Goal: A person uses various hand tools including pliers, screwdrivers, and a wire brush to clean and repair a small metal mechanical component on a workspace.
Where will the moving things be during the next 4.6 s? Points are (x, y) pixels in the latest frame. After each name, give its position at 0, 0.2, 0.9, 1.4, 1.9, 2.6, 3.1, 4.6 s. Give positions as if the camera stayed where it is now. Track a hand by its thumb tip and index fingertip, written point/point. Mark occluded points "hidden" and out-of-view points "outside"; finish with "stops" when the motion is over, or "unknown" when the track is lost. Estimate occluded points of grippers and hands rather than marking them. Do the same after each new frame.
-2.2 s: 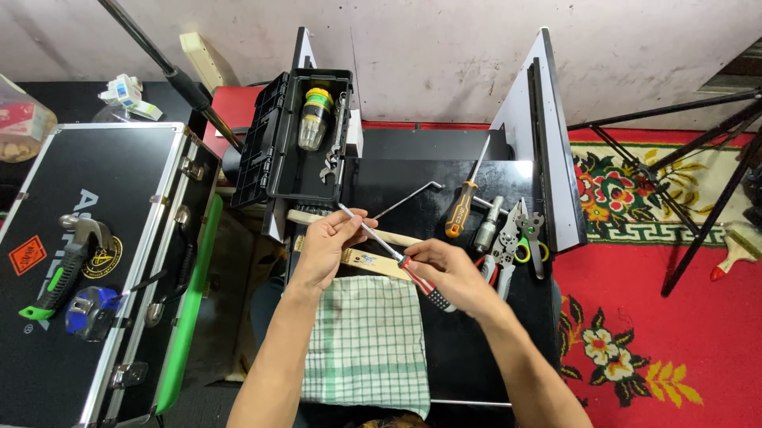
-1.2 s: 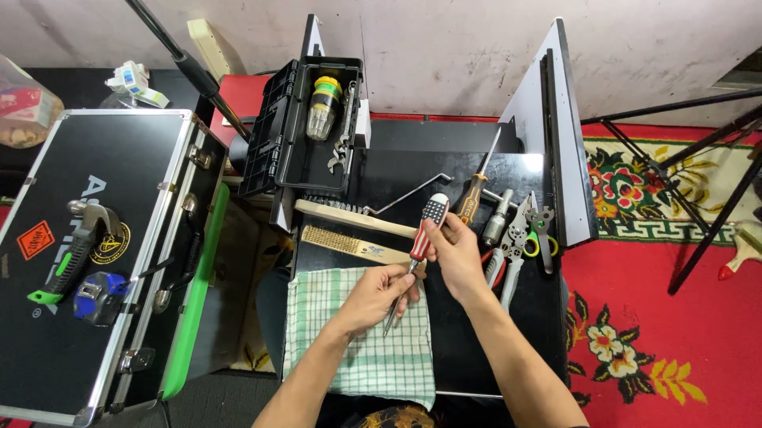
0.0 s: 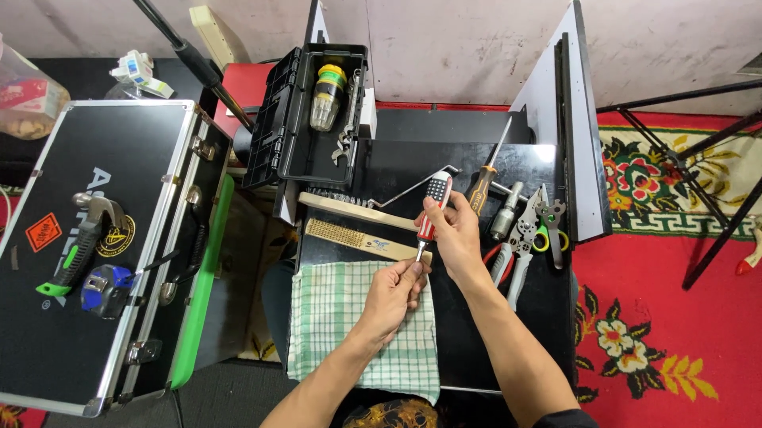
flag-patterned screwdriver handle: (433, 207) (455, 187) (453, 190) (439, 229) (453, 236) stops
metal screwdriver shaft: (416, 271) (421, 268) (406, 261) (387, 261) (390, 261) (391, 245) (397, 240) (325, 303)
left hand: (419, 261)/(431, 272) (421, 265)/(427, 292) (408, 263)/(422, 268) (390, 255)/(403, 247) (391, 256)/(403, 244) (392, 236)/(401, 227) (370, 227)/(380, 222) (291, 307)/(291, 303)
right hand: (424, 197)/(429, 193) (453, 179)/(452, 181) (449, 177)/(450, 176) (427, 226)/(450, 209) (441, 238)/(465, 211) (400, 272)/(405, 253) (418, 256)/(415, 253) (346, 304)/(340, 302)

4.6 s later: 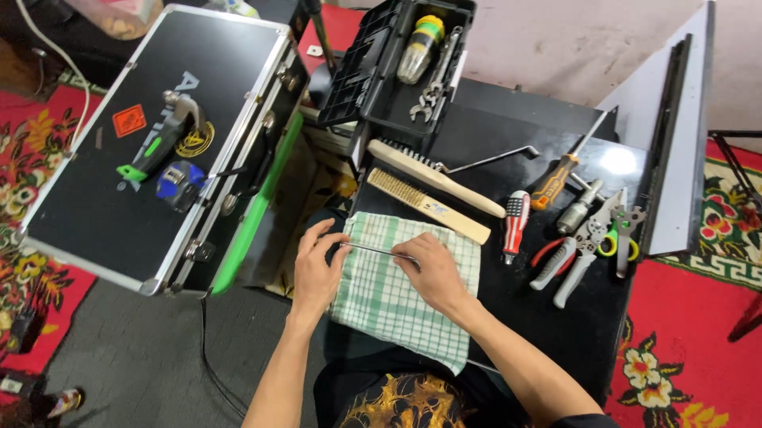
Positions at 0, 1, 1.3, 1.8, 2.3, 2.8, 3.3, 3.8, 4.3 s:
metal screwdriver shaft: (379, 251) (378, 257) (383, 257) (398, 258) (416, 262) (456, 253) (400, 266) (413, 267) (416, 268)
left hand: (346, 245)/(346, 242) (383, 267)/(386, 250) (383, 273)/(389, 258) (380, 273)/(385, 256) (380, 271)/(386, 256) (373, 258)/(378, 247) (366, 251)/(368, 242) (404, 278)/(412, 267) (393, 276)/(399, 264)
right hand: (397, 257)/(393, 254) (396, 254)/(399, 253) (395, 253)/(401, 253) (420, 259)/(433, 262) (456, 272)/(466, 275) (457, 233)/(467, 216) (384, 265)/(387, 256) (422, 265)/(425, 265) (432, 268)/(437, 266)

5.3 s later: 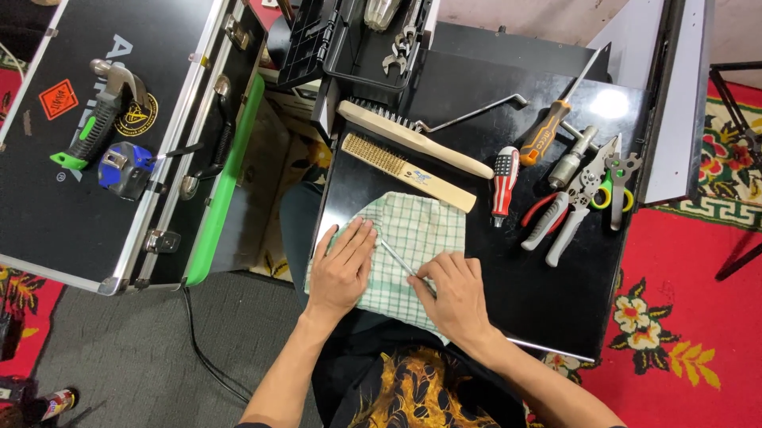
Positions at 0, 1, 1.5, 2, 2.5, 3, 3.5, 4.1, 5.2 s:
metal screwdriver shaft: (399, 260) (407, 242) (396, 263) (401, 257) (423, 265) (435, 283) (429, 276) (438, 274) (433, 280)
left hand: (372, 247)/(378, 230) (410, 237)/(415, 234) (403, 239)/(419, 239) (409, 243)/(421, 240) (428, 261)/(441, 265) (443, 284)/(450, 295) (441, 247)/(456, 270) (455, 237)/(470, 260) (445, 255)/(450, 271)
right hand: (411, 275)/(421, 278) (421, 268)/(423, 275) (435, 203)/(439, 184) (433, 200)/(436, 182) (449, 224)/(436, 229) (462, 237)/(442, 246) (462, 210)/(447, 212) (478, 197)/(457, 204) (467, 207)/(450, 215)

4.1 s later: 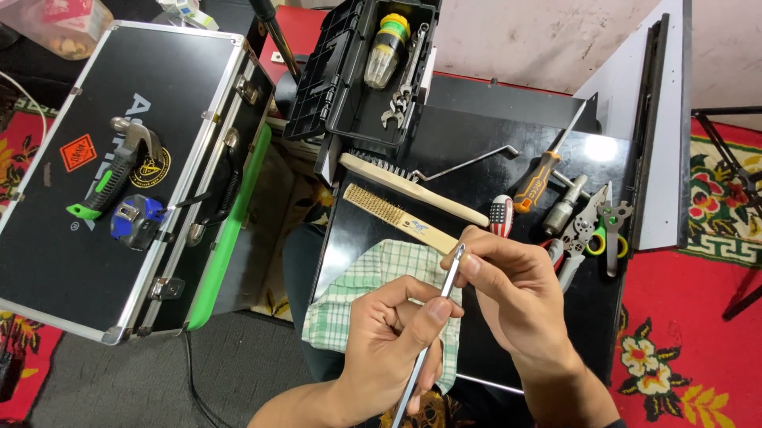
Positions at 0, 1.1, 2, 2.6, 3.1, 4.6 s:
metal screwdriver shaft: (429, 335) (424, 340) (392, 288) (367, 256) (371, 261) (374, 242)
flat wooden brass wire brush: (406, 222) (406, 222) (406, 221) (405, 223) (405, 223) (419, 245)
left hand: (444, 300)/(460, 321) (435, 315)/(442, 328) (397, 256)/(413, 266) (368, 244)/(375, 247) (375, 253)/(381, 260) (370, 248)/(387, 252)
right hand: (465, 260)/(446, 265) (456, 269)/(440, 276) (424, 246)/(426, 224) (421, 240)/(425, 220) (420, 240)/(425, 220) (437, 277)/(429, 272)

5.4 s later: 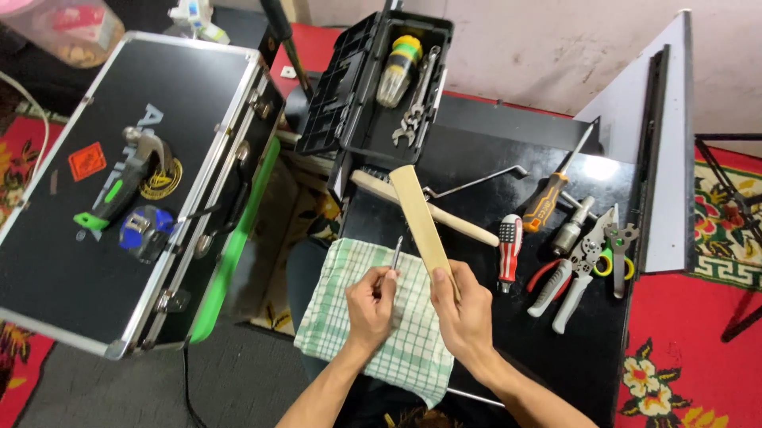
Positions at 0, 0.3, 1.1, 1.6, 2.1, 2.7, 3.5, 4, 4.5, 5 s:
flat wooden brass wire brush: (425, 235) (420, 285) (418, 227) (418, 281) (431, 282) (424, 273) (409, 230) (402, 233) (399, 255) (403, 259)
left hand: (391, 273)/(399, 278) (386, 269)/(395, 274) (393, 269)/(403, 277) (392, 273)/(400, 274) (386, 270)/(401, 273) (378, 268)/(394, 282) (382, 269)/(394, 289) (376, 264)/(390, 287) (374, 265)/(386, 287) (376, 265)/(386, 295)
right hand: (438, 271)/(432, 277) (435, 312)/(429, 329) (431, 259)/(423, 271) (435, 311)/(429, 326) (445, 315)/(435, 327) (439, 304)/(432, 321) (419, 258)/(414, 277) (415, 265)/(407, 277) (412, 281)/(408, 298) (418, 287)/(420, 310)

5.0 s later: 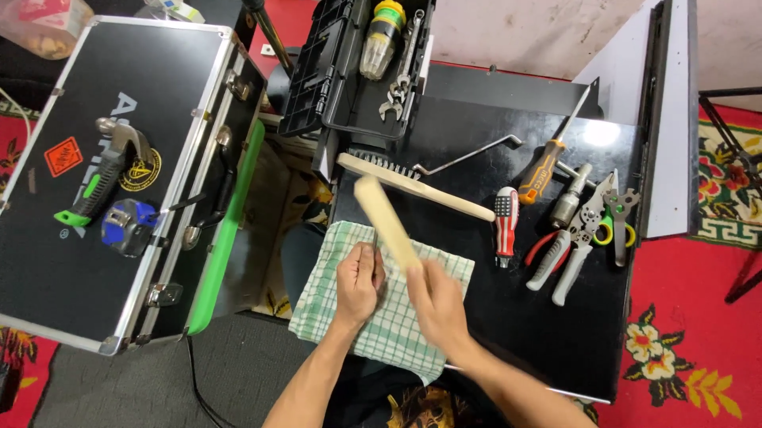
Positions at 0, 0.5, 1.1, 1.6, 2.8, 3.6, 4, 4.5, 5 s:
metal screwdriver shaft: (375, 252) (375, 250) (380, 247) (373, 244) (365, 238) (367, 237) (365, 237) (367, 238) (370, 244)
flat wooden brass wire brush: (395, 239) (400, 245) (401, 206) (398, 207) (420, 253) (414, 242) (407, 229) (406, 250) (402, 253)
left hand: (367, 247)/(379, 277) (368, 243)/(383, 267) (370, 245)/(387, 268) (366, 244)/(380, 267) (368, 246)/(377, 260) stops
right hand: (411, 267)/(414, 290) (419, 271)/(413, 290) (417, 233)/(408, 248) (413, 236)/(408, 252) (434, 276)/(428, 299) (428, 276)/(420, 275) (419, 268)/(417, 268) (421, 283)/(416, 290) (421, 289)/(418, 293)

